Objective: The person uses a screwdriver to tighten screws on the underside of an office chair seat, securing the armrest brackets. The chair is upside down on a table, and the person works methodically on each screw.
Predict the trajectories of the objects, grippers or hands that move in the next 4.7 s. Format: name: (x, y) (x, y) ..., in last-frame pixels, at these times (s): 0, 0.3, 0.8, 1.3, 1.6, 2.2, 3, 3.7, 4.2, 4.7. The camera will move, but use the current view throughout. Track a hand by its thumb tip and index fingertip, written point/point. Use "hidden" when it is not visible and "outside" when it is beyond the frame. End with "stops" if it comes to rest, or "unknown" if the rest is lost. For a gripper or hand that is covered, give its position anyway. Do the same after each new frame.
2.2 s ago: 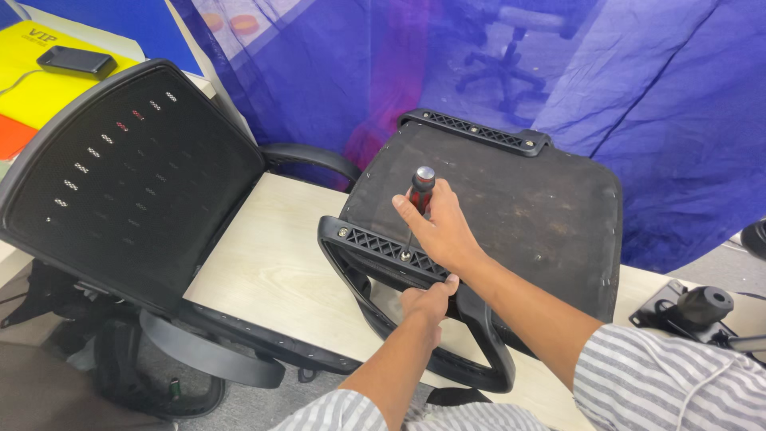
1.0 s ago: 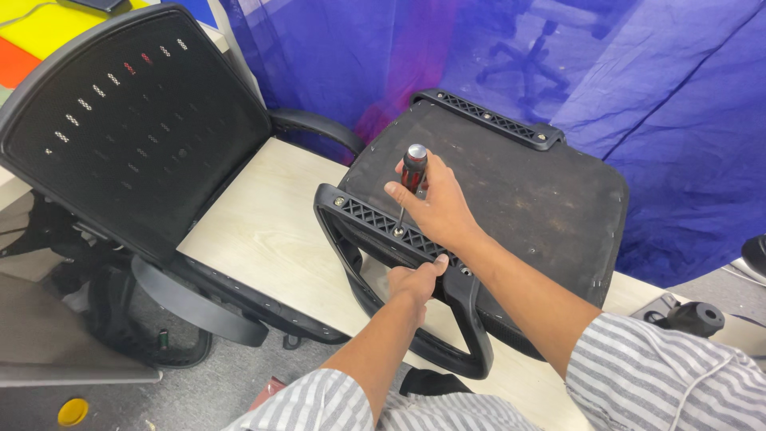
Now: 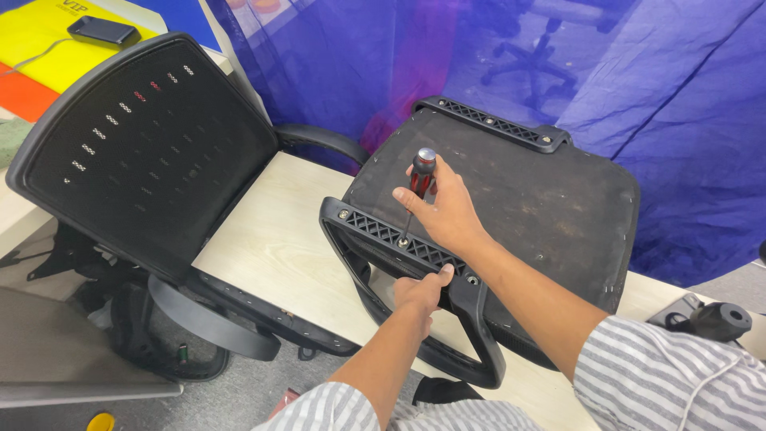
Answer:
red and black screwdriver: (419, 187) (415, 183) (420, 187) (411, 188) (425, 194) (427, 189) (437, 244) (435, 244) (430, 250) (425, 250)
left hand: (451, 268)/(439, 286) (452, 270)/(443, 288) (450, 270)/(444, 287) (450, 272)/(440, 282) (453, 272)/(445, 282) (455, 274)/(404, 290) (400, 246)/(396, 242) (403, 253)/(403, 241) (404, 264)/(398, 237) (404, 261)/(387, 246)
right hand: (394, 195)/(412, 173) (400, 195)/(416, 170) (405, 191)/(417, 169) (409, 197)/(421, 157) (413, 183)/(425, 177) (422, 170)/(426, 153) (418, 278)/(436, 260) (416, 277)/(429, 256) (411, 281)/(425, 259) (407, 282)/(424, 256)

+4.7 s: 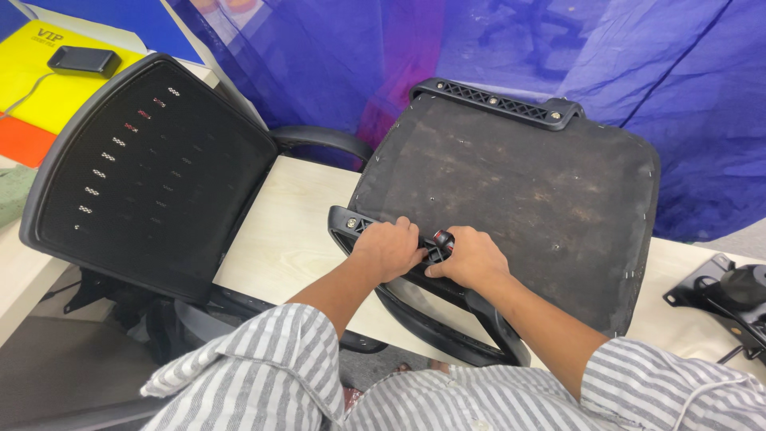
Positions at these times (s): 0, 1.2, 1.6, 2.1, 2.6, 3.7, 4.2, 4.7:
red and black screwdriver: (443, 241) (460, 218) (447, 191) (444, 190) (429, 196) (423, 217) (414, 205) (416, 206)
left hand: (423, 254)/(404, 240) (416, 264)/(412, 242) (413, 257)/(406, 237) stops
right hand: (429, 276)/(443, 246) (455, 174)/(461, 185) (449, 167)/(462, 159) (443, 174)/(453, 165) (423, 186)/(429, 171) (430, 209)/(442, 208) (425, 205)/(404, 191) (417, 196)/(413, 176)

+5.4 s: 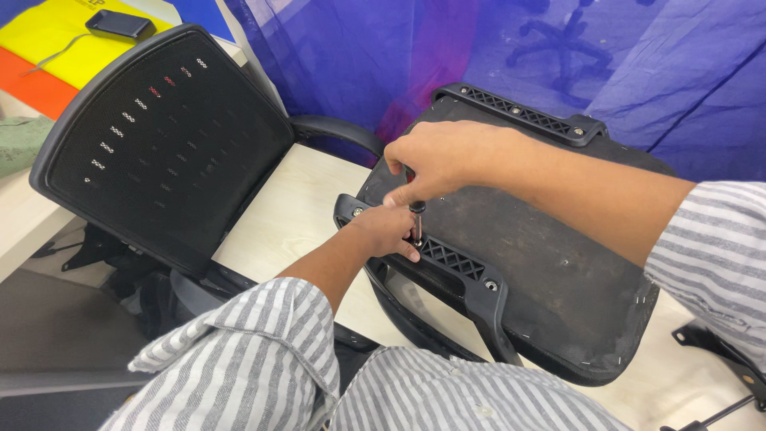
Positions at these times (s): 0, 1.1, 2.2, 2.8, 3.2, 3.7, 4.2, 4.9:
right hand: (399, 203)/(410, 172) (414, 197)/(410, 183) (425, 208)/(411, 187) (411, 219)/(405, 183) (417, 200)/(407, 174) (398, 193)/(433, 197) (430, 213)/(416, 195) (428, 205)/(410, 185)

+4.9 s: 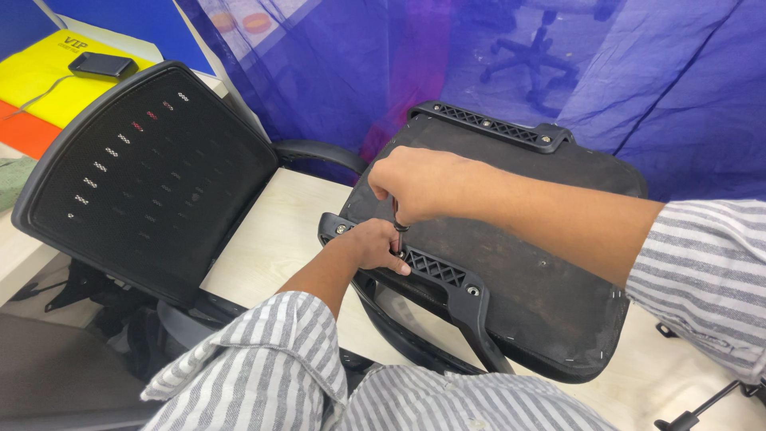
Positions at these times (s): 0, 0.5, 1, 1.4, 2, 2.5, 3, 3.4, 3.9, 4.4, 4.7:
red and black screwdriver: (399, 219) (403, 224) (399, 220) (398, 214) (398, 209) (413, 195) (489, 256) (472, 285) (477, 289) (502, 318) (538, 370)
small metal screw: (399, 253) (399, 251) (400, 250) (400, 248) (400, 248) (403, 250) (420, 257) (422, 262) (432, 260) (461, 280) (495, 317)
left hand: (404, 275)/(391, 251) (407, 261)/(389, 251) (405, 263)/(388, 254) (406, 261)/(387, 254) (407, 249)/(400, 251) (409, 251)/(403, 252) (415, 258)/(409, 248) (417, 257)/(409, 252) (426, 258)/(420, 256) (458, 282)/(451, 275) (492, 322)/(483, 310)
right hand: (409, 213)/(391, 195) (389, 220)/(413, 194) (405, 211)/(394, 192) (407, 201)/(385, 193) (411, 219)/(391, 189) (401, 179)/(415, 172) (444, 223)/(454, 229) (429, 260)/(434, 265) (441, 254)/(445, 258) (471, 276)/(474, 276) (505, 317)/(509, 318)

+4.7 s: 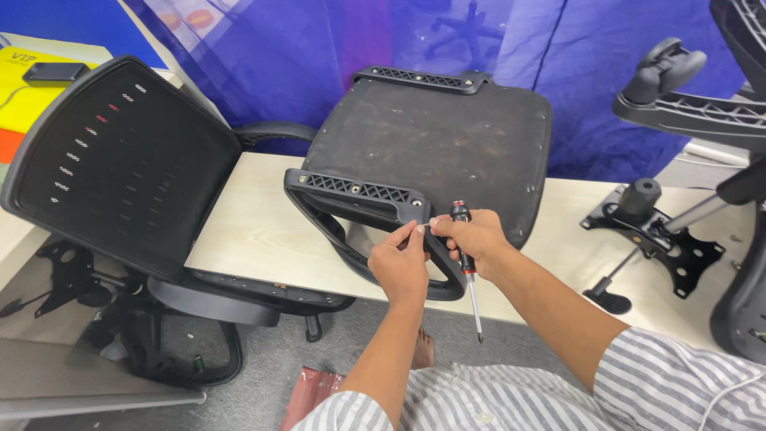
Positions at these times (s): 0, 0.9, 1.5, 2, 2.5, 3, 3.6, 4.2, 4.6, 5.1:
red and black screwdriver: (467, 262) (631, 324) outside outside outside (763, 352) (698, 323) (586, 267) (531, 237) (477, 208)
small metal screw: (425, 225) (604, 262) (711, 283) outside outside hidden hidden hidden hidden hidden
left hand: (419, 226)/(414, 221) (607, 263)/(597, 255) outside outside outside/(751, 282) (751, 318)/(717, 283) (710, 310)/(693, 306) (589, 258)/(579, 256) (536, 226)/(527, 226) (477, 201)/(473, 202)
right hand: (434, 225)/(439, 227) (615, 260)/(615, 276) outside outside outside (747, 307)/(750, 309) (725, 290)/(718, 297) (606, 238)/(602, 244) (548, 204)/(543, 211) (486, 173)/(483, 181)

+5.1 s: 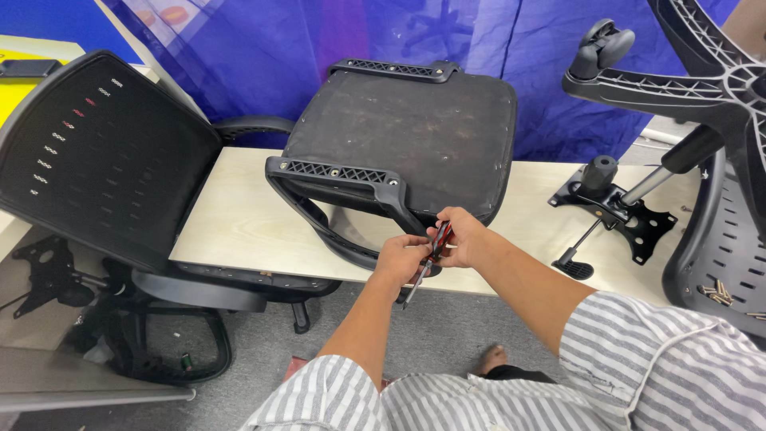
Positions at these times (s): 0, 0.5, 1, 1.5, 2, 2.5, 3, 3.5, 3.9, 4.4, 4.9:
red and black screwdriver: (432, 251) (418, 238) (417, 218) (344, 183) (327, 174) (323, 171) (318, 168) (309, 170) (312, 174) (311, 178) (313, 183)
left hand: (429, 246)/(429, 245) (413, 228)/(412, 227) (406, 219)/(409, 216) (365, 193)/(367, 193) (352, 207)/(322, 197) (364, 220)/(336, 238) (395, 218)/(384, 251) (396, 222)/(392, 241) (398, 222)/(387, 247) stops
right hand: (441, 216)/(438, 224) (419, 197)/(418, 205) (396, 195)/(397, 198) (345, 198)/(343, 180) (323, 170)/(322, 158) (318, 166)/(318, 154) (314, 163)/(312, 152) (301, 169)/(299, 142) (296, 166)/(314, 150) (305, 178)/(306, 168) (281, 158)/(292, 142)

